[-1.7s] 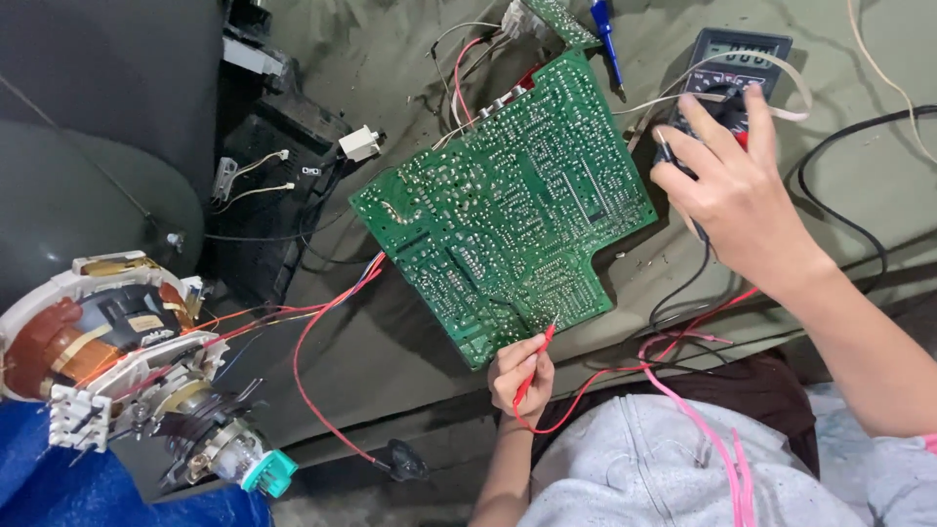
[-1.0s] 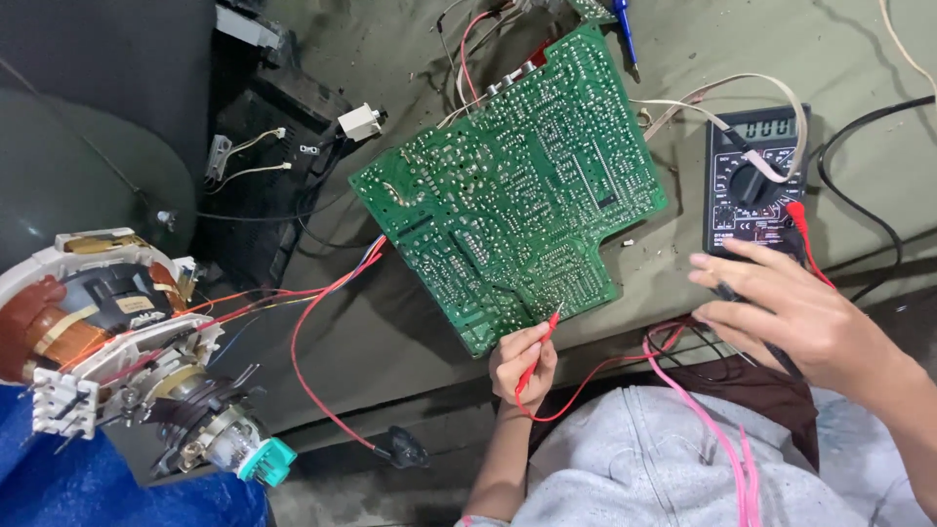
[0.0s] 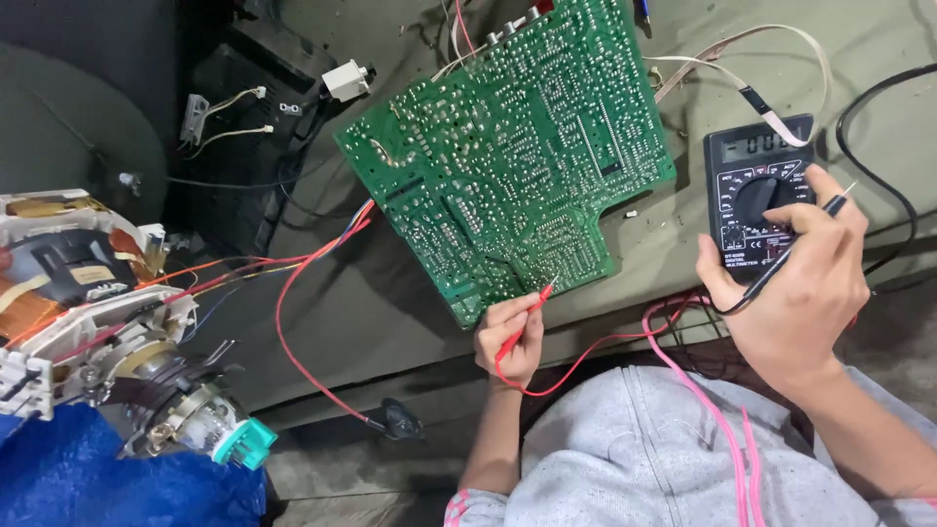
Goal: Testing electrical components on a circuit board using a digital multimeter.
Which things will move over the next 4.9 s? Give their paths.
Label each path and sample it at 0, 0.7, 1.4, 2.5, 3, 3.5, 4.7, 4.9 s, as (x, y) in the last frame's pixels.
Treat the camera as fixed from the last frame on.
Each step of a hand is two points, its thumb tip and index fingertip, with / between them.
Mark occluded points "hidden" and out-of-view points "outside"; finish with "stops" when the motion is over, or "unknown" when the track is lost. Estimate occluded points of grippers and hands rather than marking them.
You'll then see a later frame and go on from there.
black digital multimeter: (763, 196) (737, 201) stops
red test probe: (523, 325) (523, 325) (511, 328) (528, 304) (531, 301) (532, 303) stops
black test probe: (792, 249) (680, 352) (626, 300) (631, 297) (617, 301) stops
left hand: (536, 317)/(523, 320) (537, 315)/(522, 318) (531, 318)/(533, 321) (552, 289)/(523, 308) stops
right hand: (714, 228)/(782, 220) (671, 353)/(661, 333) (590, 271)/(622, 280) (607, 258)/(631, 283) (602, 263)/(622, 294) (599, 266)/(620, 298) stops

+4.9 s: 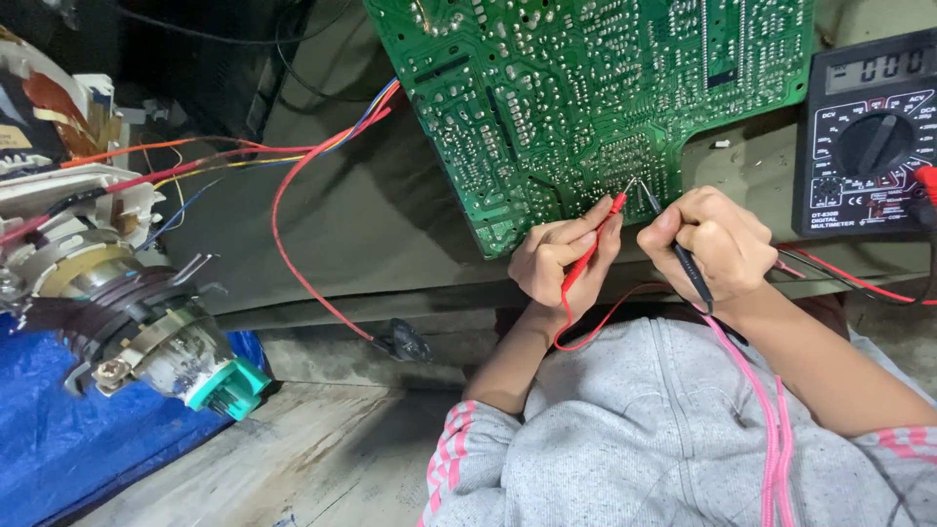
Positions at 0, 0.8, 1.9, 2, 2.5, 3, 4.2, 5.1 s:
red test probe: (593, 242) (597, 244) (596, 245) (595, 245) (593, 243) (555, 236) stops
black test probe: (682, 255) (678, 259) (672, 256) (670, 256) (668, 258) (672, 257) (651, 245) (651, 244)
left hand: (616, 217)/(583, 244) (628, 224)/(601, 245) (624, 225)/(602, 243) (624, 224)/(599, 242) (629, 227)/(598, 244) (594, 235)/(561, 229) (589, 214)/(552, 230) (591, 217)/(563, 228)
right hand: (675, 208)/(695, 249) (668, 210)/(683, 252) (665, 210)/(680, 253) (664, 211)/(679, 253) (662, 213)/(674, 255) (663, 211)/(678, 248) (629, 204)/(657, 232) (634, 196)/(649, 238)

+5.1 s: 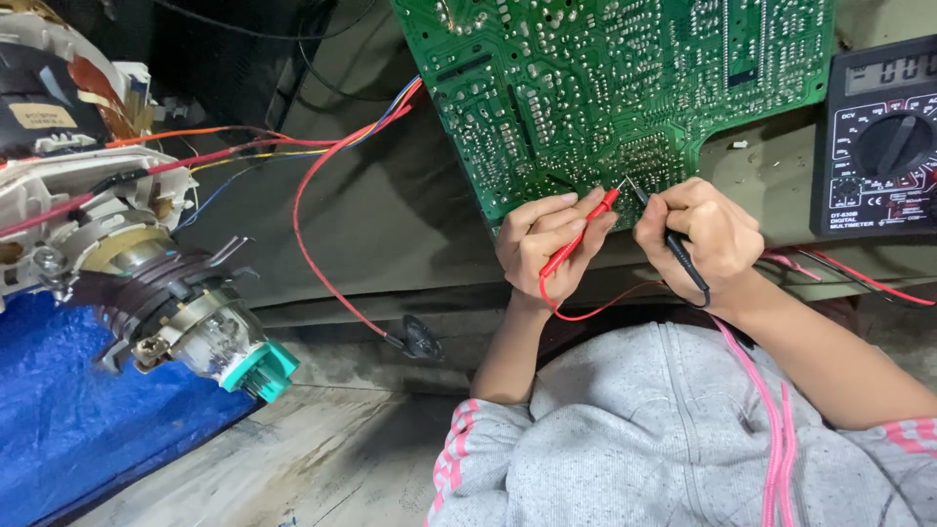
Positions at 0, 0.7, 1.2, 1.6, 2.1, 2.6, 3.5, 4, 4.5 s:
red test probe: (580, 233) (582, 231) (579, 231) (579, 229) (583, 229) (586, 231) (585, 235) (582, 242) (603, 233)
black test probe: (672, 242) (673, 242) (682, 242) (679, 242) (677, 243) (702, 226) (697, 237) (744, 217) (706, 226)
left hand: (614, 212)/(586, 223) (614, 211)/(589, 221) (610, 208)/(585, 221) (611, 207)/(586, 220) (616, 204)/(587, 221) (621, 202)/(592, 223) (623, 204)/(590, 224) (617, 226)/(581, 231) (650, 224)/(608, 219)
right hand: (655, 193)/(670, 235) (657, 194)/(672, 237) (662, 191)/(679, 233) (654, 192)/(676, 233) (657, 189)/(676, 238) (677, 163)/(700, 209) (676, 170)/(689, 217) (696, 193)/(730, 184) (682, 192)/(707, 206)

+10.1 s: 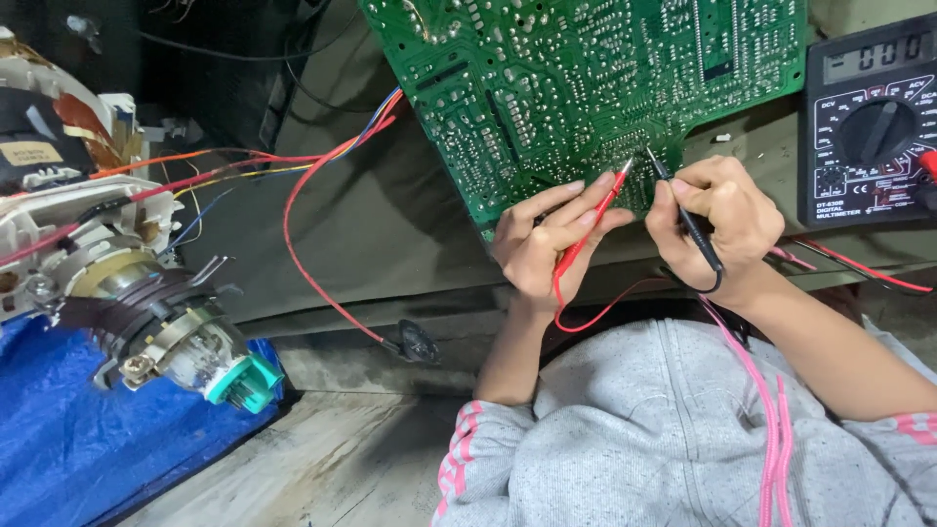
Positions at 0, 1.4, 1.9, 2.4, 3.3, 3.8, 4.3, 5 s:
red test probe: (591, 222) (611, 205) (618, 213) (608, 213) (602, 212) stops
left hand: (630, 205)/(590, 212) (654, 189)/(619, 203) (660, 191)/(625, 209) (646, 193)/(613, 213) (647, 197)/(612, 211) (636, 191)/(607, 207) stops

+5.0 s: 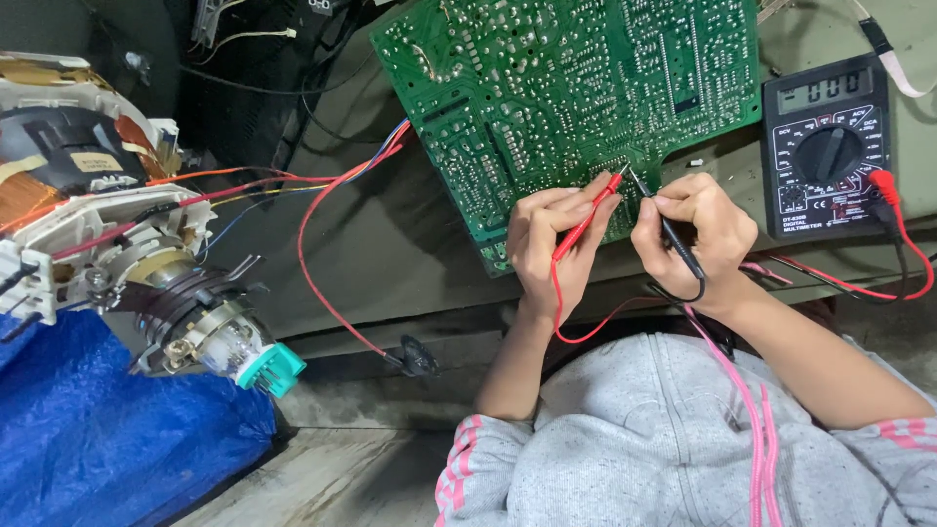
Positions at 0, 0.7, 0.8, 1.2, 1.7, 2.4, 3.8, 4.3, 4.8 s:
red test probe: (587, 218) (589, 218) (589, 218) (589, 217) (589, 217) (590, 218) (591, 222) (512, 297) (455, 269)
black test probe: (669, 231) (667, 232) (668, 232) (667, 231) (667, 232) (667, 232) (665, 234) (662, 249) (619, 279)
left hand: (617, 199)/(593, 217) (620, 197)/(595, 217) (621, 197)/(596, 216) (621, 197)/(596, 216) (621, 198)/(596, 214) (620, 198)/(599, 214) (625, 205)/(601, 222) (520, 293)/(497, 296) (458, 264)/(450, 267)
right hand: (651, 194)/(661, 213) (650, 195)/(658, 215) (650, 195)/(658, 215) (648, 195)/(656, 215) (648, 197)/(656, 213) (648, 196)/(656, 215) (648, 199)/(654, 216) (637, 218)/(658, 219) (591, 254)/(604, 252)

